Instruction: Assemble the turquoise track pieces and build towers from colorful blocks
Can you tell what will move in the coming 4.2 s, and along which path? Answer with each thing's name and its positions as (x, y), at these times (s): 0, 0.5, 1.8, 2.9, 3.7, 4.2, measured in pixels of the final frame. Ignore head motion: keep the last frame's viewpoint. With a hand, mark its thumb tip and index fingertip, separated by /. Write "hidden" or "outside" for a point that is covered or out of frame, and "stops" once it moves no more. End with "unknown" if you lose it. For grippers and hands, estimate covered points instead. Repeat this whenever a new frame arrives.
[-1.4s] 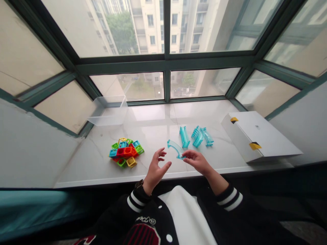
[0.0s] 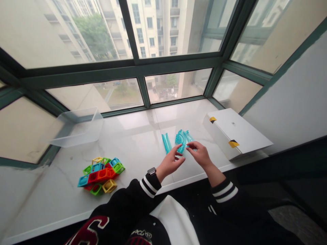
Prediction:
left hand: (185, 158)/(183, 144) (184, 156)/(181, 142) (184, 155)/(179, 142) (185, 155)/(179, 142) (175, 157)/(170, 143) (135, 175)/(130, 162)

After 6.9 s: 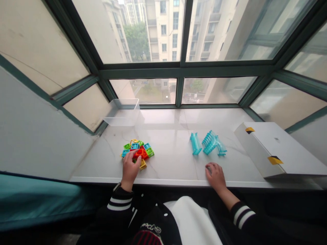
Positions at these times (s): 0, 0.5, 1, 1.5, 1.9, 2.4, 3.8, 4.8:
cluster of colorful blocks: (137, 154) (138, 154) (138, 154) (138, 155) (139, 155) (151, 156) (165, 163) (166, 162)
orange square block: (140, 153) (141, 153) (141, 154) (140, 155) (141, 156) (153, 158) (180, 160) (213, 160)
blue square block: (135, 146) (135, 146) (134, 146) (134, 147) (134, 147) (147, 148) hidden hidden
left hand: (139, 156)/(138, 151) (138, 146)/(134, 142) (148, 149)/(145, 144) (136, 146)/(131, 142) (138, 144)/(134, 143) (150, 146)/(146, 144) (166, 156)/(167, 152) (166, 155)/(166, 152)
right hand: (207, 169)/(206, 167) (207, 169)/(206, 167) (207, 169)/(206, 167) (207, 170)/(206, 167) (207, 170)/(206, 167) (207, 170)/(206, 168) (179, 163)/(181, 157) (215, 162)/(212, 156)

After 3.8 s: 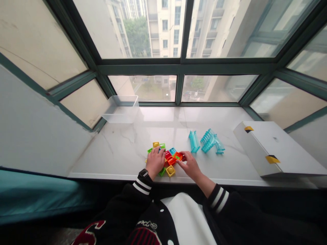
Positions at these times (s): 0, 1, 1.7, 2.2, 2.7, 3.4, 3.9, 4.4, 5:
orange square block: (178, 157) (211, 158) stops
blue square block: hidden hidden hidden hidden hidden (162, 153) (162, 155) (169, 155) (182, 154)
left hand: (165, 153)/(165, 149) (164, 153)/(165, 149) (164, 153)/(165, 149) (164, 153)/(165, 149) (164, 153)/(164, 147) (166, 155)/(160, 144) (164, 164)/(162, 154) (165, 166)/(167, 153) (166, 164)/(164, 158)
right hand: (177, 160)/(179, 155) (213, 160)/(210, 154) (209, 158)/(211, 152) (210, 159)/(211, 153) (202, 162)/(199, 161) (180, 169)/(175, 164) (173, 158)/(170, 151) (170, 158)/(171, 156) (186, 156)/(185, 154)

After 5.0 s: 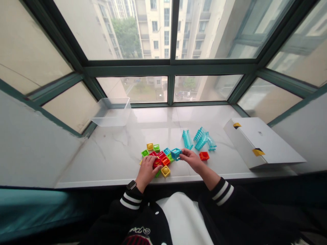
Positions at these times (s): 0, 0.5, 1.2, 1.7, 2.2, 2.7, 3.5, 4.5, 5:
blue square block: (176, 154) (182, 162) (180, 164) (205, 155) (218, 155) (216, 156) (215, 155) hidden hidden
left hand: (160, 165)/(159, 159) (160, 163)/(158, 154) (180, 170)/(178, 162) (172, 165)/(171, 155) (157, 160)/(156, 154) (156, 160)/(155, 154) (154, 160)/(153, 156) (151, 161)/(150, 155) (152, 162)/(149, 154)
right hand: (179, 155)/(178, 154) (186, 163)/(185, 156) (181, 171)/(179, 156) (201, 160)/(204, 148) (216, 158)/(219, 150) (213, 159)/(215, 151) (212, 158)/(216, 151) (203, 158)/(201, 152) (203, 156)/(200, 151)

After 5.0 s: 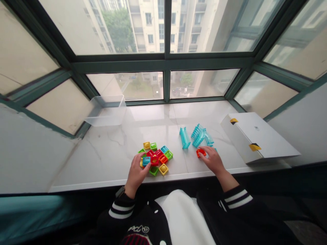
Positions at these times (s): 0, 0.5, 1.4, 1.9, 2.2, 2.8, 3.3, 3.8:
red square block: (154, 161) (154, 160) (168, 162) (175, 157) (173, 158) (168, 160) (173, 163) (204, 162)
blue square block: (146, 161) (149, 162) (158, 163) (152, 158) (151, 158) (150, 159) (150, 159) (153, 158)
left hand: (149, 162)/(146, 153) (151, 164)/(153, 157) (162, 166)/(163, 155) (153, 161)/(155, 152) (161, 162)/(160, 150) (168, 165)/(170, 155) (173, 169)/(176, 158) (158, 160)/(157, 152)
right hand: (201, 153)/(198, 148) (184, 163)/(180, 158) (169, 168)/(170, 158) (174, 162)/(175, 155) (174, 163)/(174, 155) (173, 168)/(173, 153) (173, 170)/(173, 156) (202, 167)/(203, 157)

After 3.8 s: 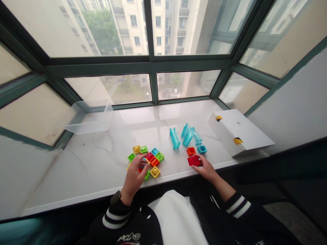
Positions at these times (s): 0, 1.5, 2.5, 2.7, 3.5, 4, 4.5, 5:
blue square block: (143, 163) (141, 162) (142, 163) (141, 163) (155, 162) (157, 163) (158, 162) (162, 162)
left hand: (148, 164)/(147, 155) (139, 165)/(137, 158) (145, 165)/(139, 157) (143, 165)/(140, 159) (150, 162)/(156, 160) (156, 165)/(156, 159) (156, 164)/(156, 160) (160, 165)/(159, 161)
right hand: (193, 166)/(194, 156) (194, 168)/(194, 156) (170, 171)/(163, 164) (163, 174)/(155, 164) (158, 168)/(154, 157) (162, 168)/(158, 161) (160, 171)/(157, 155) (163, 169)/(159, 154)

